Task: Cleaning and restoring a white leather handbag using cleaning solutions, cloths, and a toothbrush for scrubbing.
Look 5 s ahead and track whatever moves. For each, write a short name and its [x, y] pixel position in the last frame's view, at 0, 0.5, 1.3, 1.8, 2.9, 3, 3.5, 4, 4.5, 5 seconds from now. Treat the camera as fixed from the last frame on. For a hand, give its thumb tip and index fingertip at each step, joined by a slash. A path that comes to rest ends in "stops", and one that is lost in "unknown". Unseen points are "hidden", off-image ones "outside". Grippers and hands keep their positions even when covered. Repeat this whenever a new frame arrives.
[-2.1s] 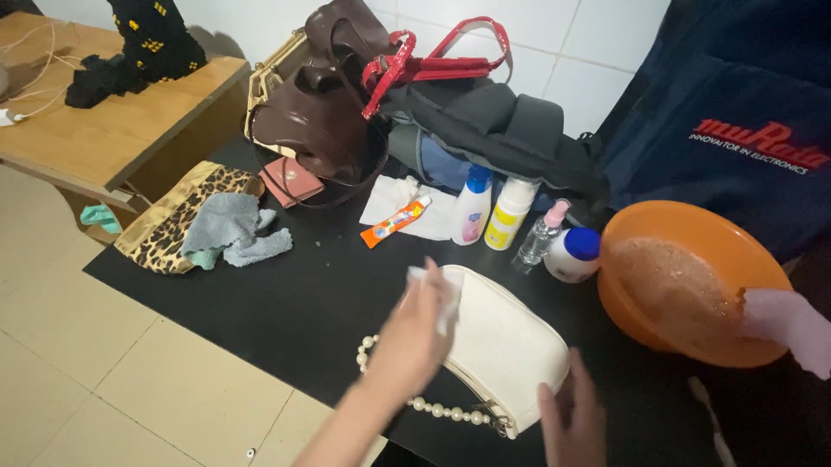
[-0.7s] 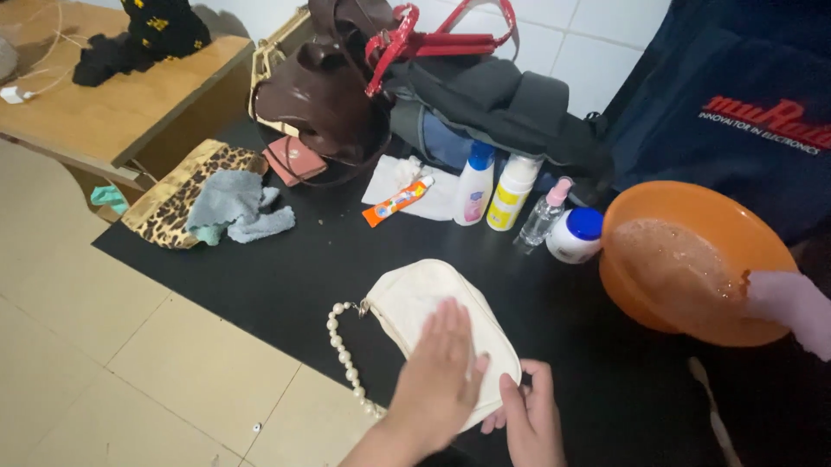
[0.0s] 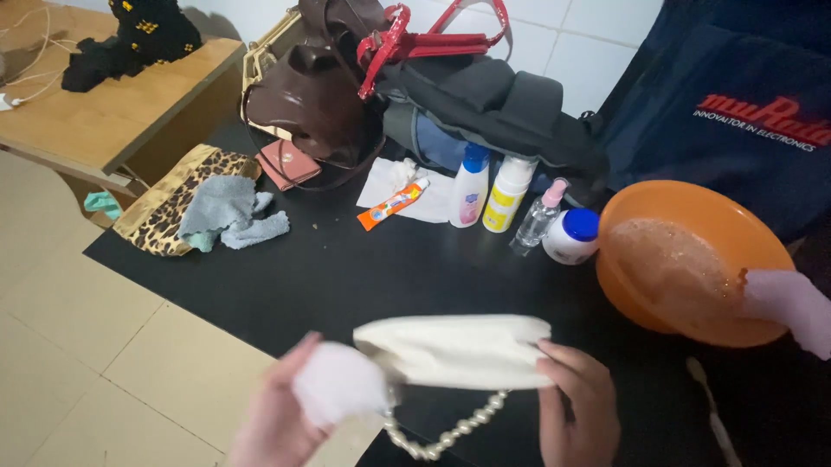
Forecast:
white handbag with pearl strap: [454, 352] [461, 384] [435, 373] [472, 330] [472, 340] [473, 340] [474, 336] [473, 348] [460, 334] [468, 348]
white wipe: [340, 383] [406, 344] [351, 354] [396, 313] [429, 385] [419, 296] [442, 342] [435, 328] [471, 323] [429, 325]
left hand: [318, 339]/[339, 346] [418, 380]/[387, 323] [294, 373]/[317, 336] [362, 279]/[356, 263] [418, 314]/[414, 339] [403, 257]/[396, 272] [479, 403]/[466, 359] [411, 299]/[425, 303] [532, 369]/[520, 322] [440, 367]/[460, 326]
right hand: [550, 374]/[537, 363] [535, 408]/[532, 398] [503, 418]/[493, 419] [526, 372]/[534, 383] [515, 385]/[526, 400] [516, 385]/[525, 399] [519, 388]/[527, 405] [520, 384]/[529, 399] [531, 370]/[530, 403] [525, 385]/[522, 401]

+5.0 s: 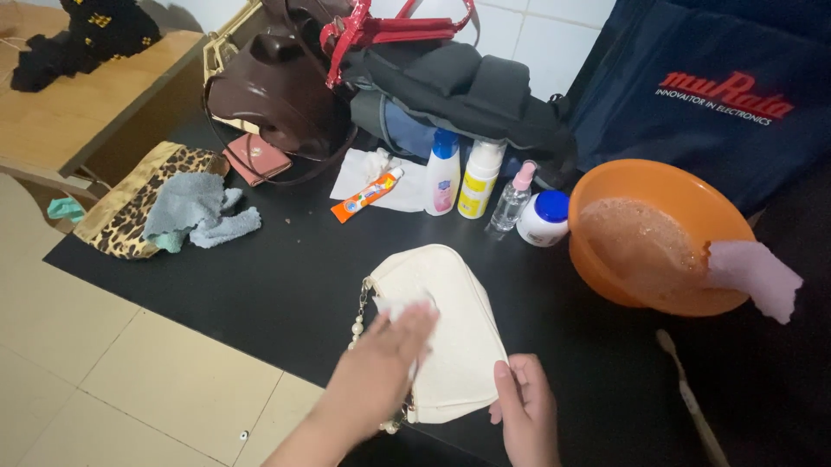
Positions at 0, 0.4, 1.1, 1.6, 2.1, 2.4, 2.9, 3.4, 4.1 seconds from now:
white handbag with pearl strap: [445, 333] [426, 320] [445, 332] [450, 331] [437, 318] [437, 326] [451, 333] [441, 325] [439, 327]
white wipe: [405, 313] [405, 321] [404, 337] [409, 228] [468, 334] [421, 394] [402, 256] [478, 417] [349, 153]
left hand: [417, 354]/[436, 312] [496, 322]/[483, 277] [397, 312]/[405, 275] [407, 244]/[406, 203] [462, 391]/[488, 350] [403, 412]/[431, 389] [404, 311]/[416, 271] [486, 466]/[502, 416] [343, 124]/[340, 125]

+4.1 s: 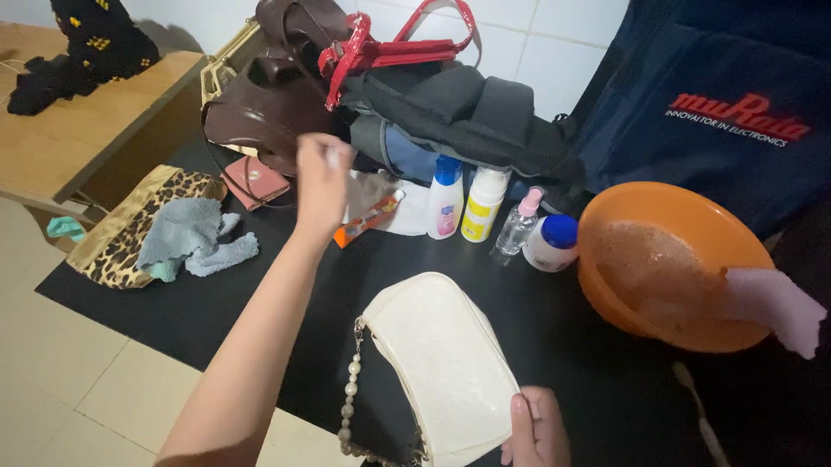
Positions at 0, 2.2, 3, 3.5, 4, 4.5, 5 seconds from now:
white handbag with pearl strap: [444, 366] [492, 369] stops
orange toothpaste tube: [369, 219] [369, 219] [389, 208] [392, 200] [393, 222] [493, 368] [493, 394]
toothbrush: [701, 418] [701, 418] [693, 400] [660, 392] [612, 380] [531, 359] [502, 390]
left hand: [343, 150]/[340, 150] outside/[544, 320] [375, 229]/[383, 217] [395, 223]/[372, 202] [406, 235]/[400, 247] [496, 366]/[486, 403] [507, 410]/[506, 419]
right hand: [520, 399]/[505, 409] [587, 460]/[599, 444] [739, 456]/[735, 452] unknown

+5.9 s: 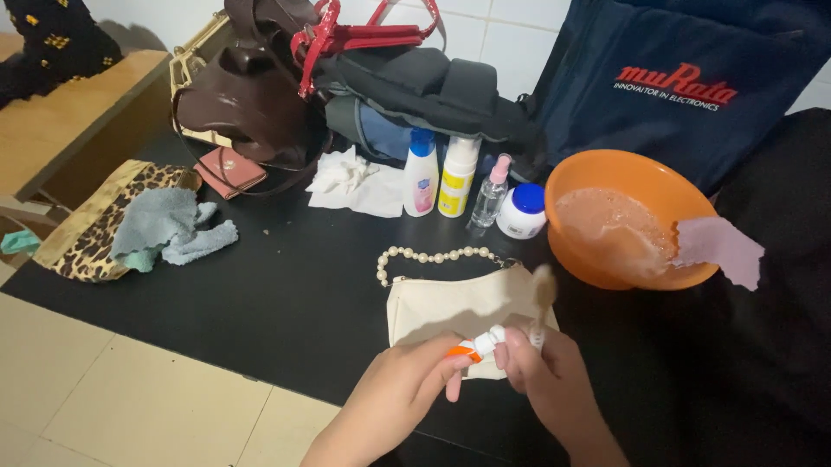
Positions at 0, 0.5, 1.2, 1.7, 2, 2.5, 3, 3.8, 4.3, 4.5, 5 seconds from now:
orange toothpaste tube: [465, 353] [438, 369] [432, 363] [427, 359] [423, 355] [418, 347] [452, 375] [465, 389] [429, 351] [439, 342] [454, 336]
toothbrush: [538, 324] [528, 342] [500, 355] [505, 365] [502, 364] [496, 362] [540, 339] [515, 359] [523, 384] [508, 384] [534, 389]
left hand: [463, 355]/[451, 391] [441, 362]/[463, 387] [429, 356]/[449, 379] [421, 354]/[432, 388] [418, 350]/[426, 391] [411, 345]/[418, 387] [456, 368]/[478, 385] [474, 377]/[489, 401] [396, 310]/[439, 299] [422, 320]/[450, 299] [486, 372]/[493, 387]
right hand: [509, 332]/[517, 372] [554, 346]/[531, 384] [532, 386]/[522, 351] [530, 389]/[515, 359] [529, 388]/[515, 357] [525, 388]/[508, 361] [502, 380]/[497, 342] [479, 383]/[481, 377] [469, 404]/[468, 377] [461, 392]/[459, 409] [479, 378]/[475, 419]

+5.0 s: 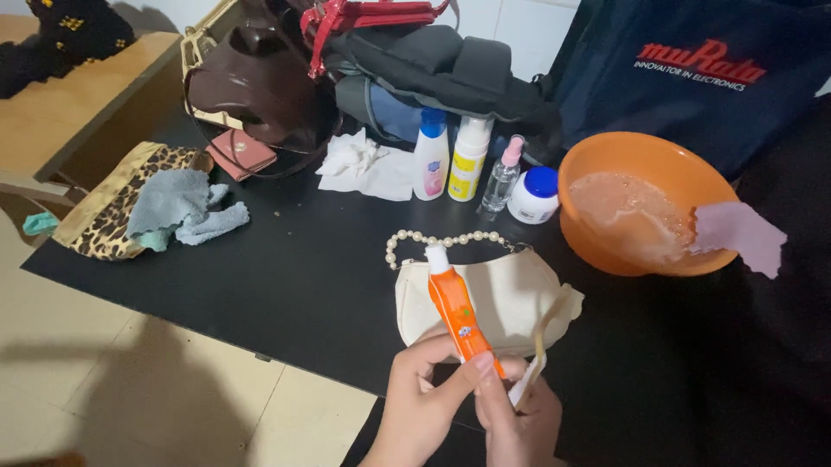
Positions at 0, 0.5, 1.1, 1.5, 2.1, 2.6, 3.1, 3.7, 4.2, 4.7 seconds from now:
orange toothpaste tube: [461, 315] [450, 323] [438, 329] [441, 333] [435, 342] [324, 212] [341, 153] stops
toothbrush: [538, 357] [521, 364] [509, 368] [508, 376] [500, 382] [569, 349] [714, 283] [704, 243] [806, 240] [808, 238]
left hand: [493, 352]/[499, 368] [481, 347]/[493, 371] [459, 341]/[484, 353] [452, 333]/[483, 345] [448, 335]/[478, 348] [340, 209]/[348, 206] [420, 251]/[418, 211] [392, 287]/[407, 284] [394, 290]/[411, 289] [400, 293]/[411, 289]
right hand: [485, 359]/[481, 399] [476, 380]/[476, 409] [466, 390]/[458, 405] [468, 392]/[462, 403] [462, 397]/[458, 407] [561, 385]/[543, 365] [713, 321]/[696, 330] [723, 251]/[698, 239] [830, 252]/[823, 234] outside

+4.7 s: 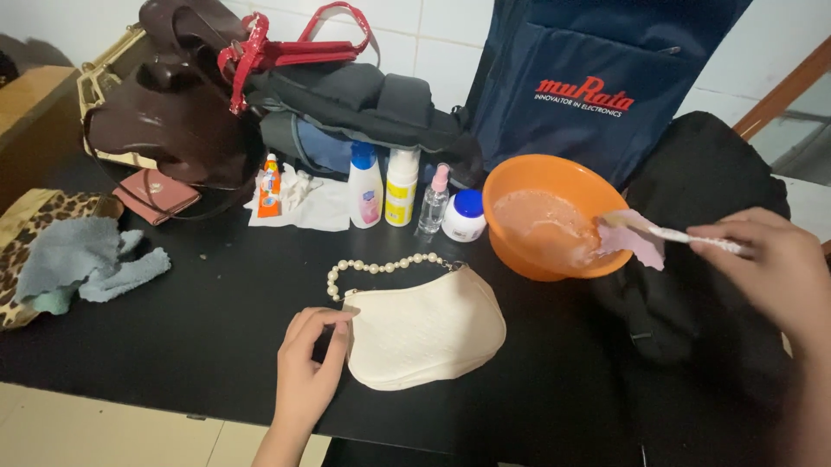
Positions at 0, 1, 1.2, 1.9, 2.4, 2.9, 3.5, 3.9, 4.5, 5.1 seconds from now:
toothbrush: [675, 236] [449, 346] [449, 349] [459, 350] [444, 354] [430, 374] [456, 332] [428, 373] [445, 342] [444, 346]
left hand: [344, 325]/[355, 320] [409, 386]/[355, 291] [411, 389]/[353, 298] [411, 389]/[357, 297] [413, 392]/[356, 297] [415, 395]/[355, 297] [414, 392]/[355, 297] [411, 397]/[363, 313] [414, 405]/[412, 382] [409, 407]/[408, 385]
right hand: [699, 243]/[694, 229] [469, 376]/[462, 354] [468, 390]/[453, 361] [468, 394]/[459, 365] [479, 386]/[468, 361] [469, 390]/[454, 369] [474, 375]/[462, 351] [468, 392]/[449, 375] [472, 364]/[462, 340] [485, 372]/[466, 353]

